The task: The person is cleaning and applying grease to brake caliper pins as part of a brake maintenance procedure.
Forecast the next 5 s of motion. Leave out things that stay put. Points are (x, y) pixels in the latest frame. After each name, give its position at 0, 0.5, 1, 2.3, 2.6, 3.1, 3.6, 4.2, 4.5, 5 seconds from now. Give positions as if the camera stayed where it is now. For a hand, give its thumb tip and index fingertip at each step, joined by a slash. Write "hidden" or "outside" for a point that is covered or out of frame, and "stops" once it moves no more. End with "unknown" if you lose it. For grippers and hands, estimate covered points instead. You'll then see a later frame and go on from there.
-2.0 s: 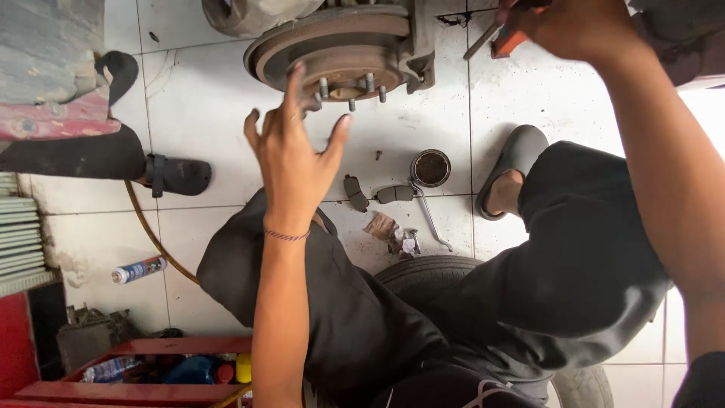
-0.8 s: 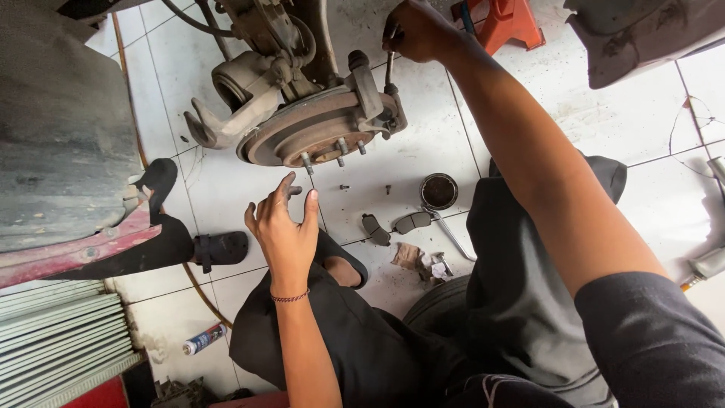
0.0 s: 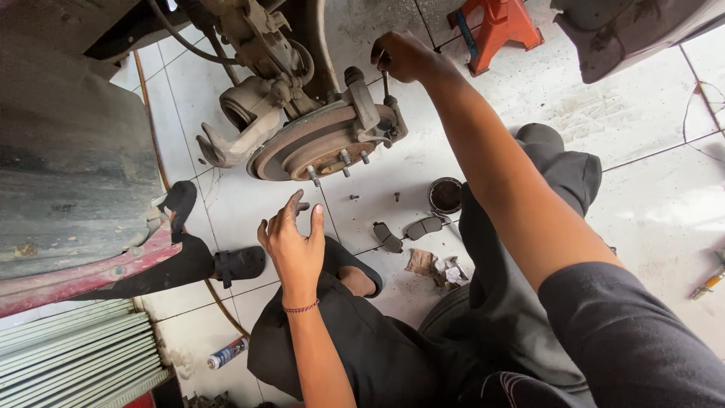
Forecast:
left hand: (320, 207)/(301, 192) (321, 207)/(303, 192) (322, 207)/(304, 192) (321, 208)/(305, 195) (321, 209)/(306, 195) (321, 210)/(305, 196) (327, 215)/(310, 200) (355, 210)/(344, 194) (363, 203)/(351, 187) (360, 204)/(348, 187)
right hand: (378, 62)/(374, 60) (374, 67)/(368, 66) (379, 67)/(373, 66) (375, 73)/(377, 72) (372, 74)/(375, 75) (372, 80)/(375, 79) (379, 82)/(382, 88) (402, 77)/(383, 77) (410, 75)/(392, 74) (407, 68)/(398, 81)

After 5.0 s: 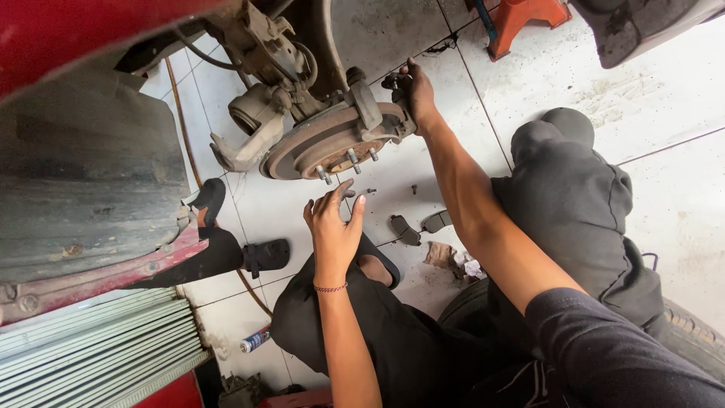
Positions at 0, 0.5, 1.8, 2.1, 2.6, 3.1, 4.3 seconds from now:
metal caliper slide pin: (394, 83) (401, 92) (396, 94) (399, 98) (400, 95) hidden (403, 86)
left hand: (363, 200)/(352, 183) (360, 203)/(349, 187) (359, 215)/(347, 196) (358, 215)/(347, 197) (351, 219)/(340, 201) (348, 223)/(337, 204) (353, 218)/(342, 200)
right hand: (413, 60)/(403, 73) (413, 68)/(407, 81) (424, 79)/(400, 73) (419, 78)/(402, 88) (420, 81)/(399, 73) (406, 83)/(383, 85) (400, 68)/(386, 78)

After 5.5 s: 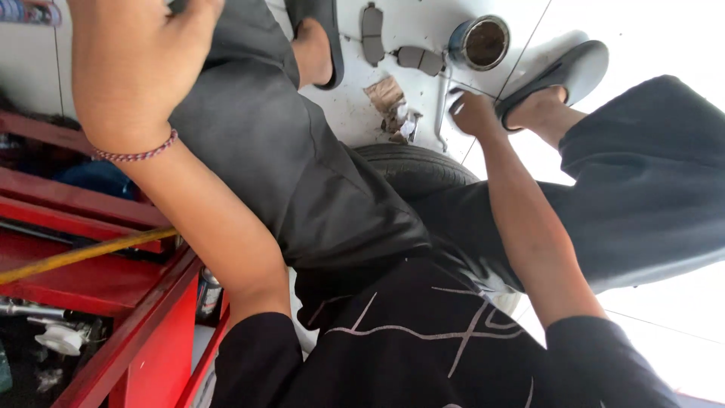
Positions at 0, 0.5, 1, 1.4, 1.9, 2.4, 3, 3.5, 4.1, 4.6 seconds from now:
metal caliper slide pin: hidden hidden (428, 61) outside outside (478, 39) outside outside outside outside
right hand: (457, 107)/(455, 98) (412, 115)/(417, 102) (435, 63)/(438, 51) outside (577, 10)/outside (579, 60)/(557, 25) outside outside outside outside

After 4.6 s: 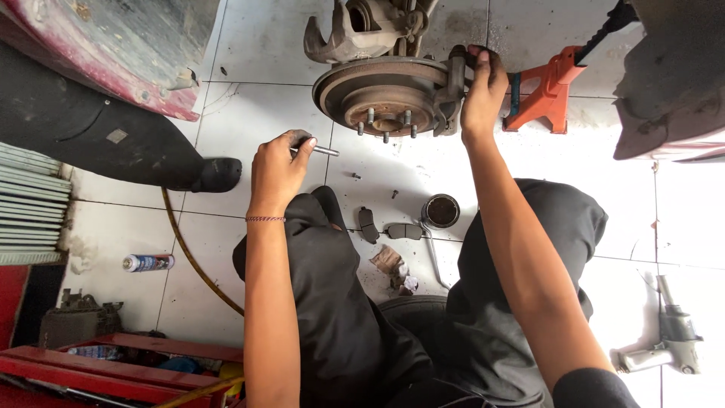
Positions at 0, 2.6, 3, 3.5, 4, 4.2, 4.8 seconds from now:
left hand: (315, 141)/(310, 140) (368, 202)/(370, 202) (464, 305)/(468, 307) (372, 321)/(376, 321) (343, 287)/(346, 285) (346, 276)/(348, 274) (338, 258)/(338, 254)
right hand: (488, 50)/(475, 44) (426, 247)/(429, 235) (448, 222)/(474, 192) (442, 231)/(452, 223) (450, 218)/(449, 222) (447, 220)/(446, 223) (442, 227)/(443, 232)

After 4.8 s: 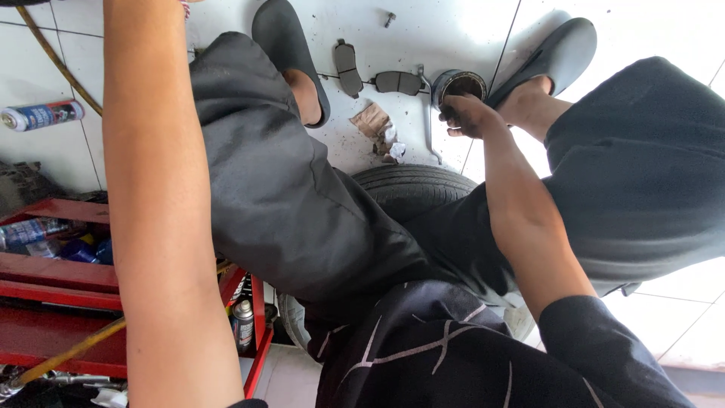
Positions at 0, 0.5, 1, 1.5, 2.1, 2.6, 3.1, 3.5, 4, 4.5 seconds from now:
left hand: (308, 151)/(308, 144) (374, 61)/(368, 51) unknown
right hand: (442, 100)/(442, 107) (462, 95)/(451, 95) (538, 103)/(503, 38) (486, 107)/outside (482, 101)/outside (492, 56)/outside (489, 69)/outside (503, 63)/outside (536, 76)/outside (468, 76)/outside

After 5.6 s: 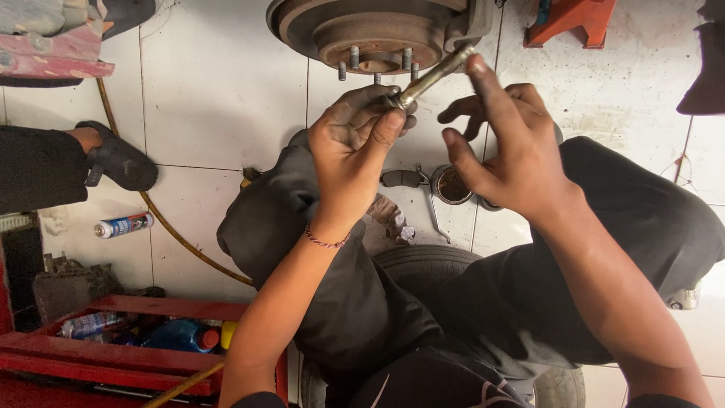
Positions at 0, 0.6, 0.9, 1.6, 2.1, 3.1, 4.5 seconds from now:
metal caliper slide pin: (433, 77) (443, 91) (438, 87) (438, 102) (429, 111) (436, 131) hidden
left hand: (395, 114)/(392, 90) (406, 125)/(406, 102) (408, 128)/(400, 98) (400, 147)/(410, 126) (403, 163)/(419, 147) (417, 177)/(431, 163) (365, 167)/(370, 161)
right hand: (451, 131)/(472, 63) (441, 134)/(462, 67) (468, 117)/(496, 45) (436, 172)/(425, 112) (436, 179)/(424, 126) (467, 164)/(469, 119) (458, 198)/(463, 179)

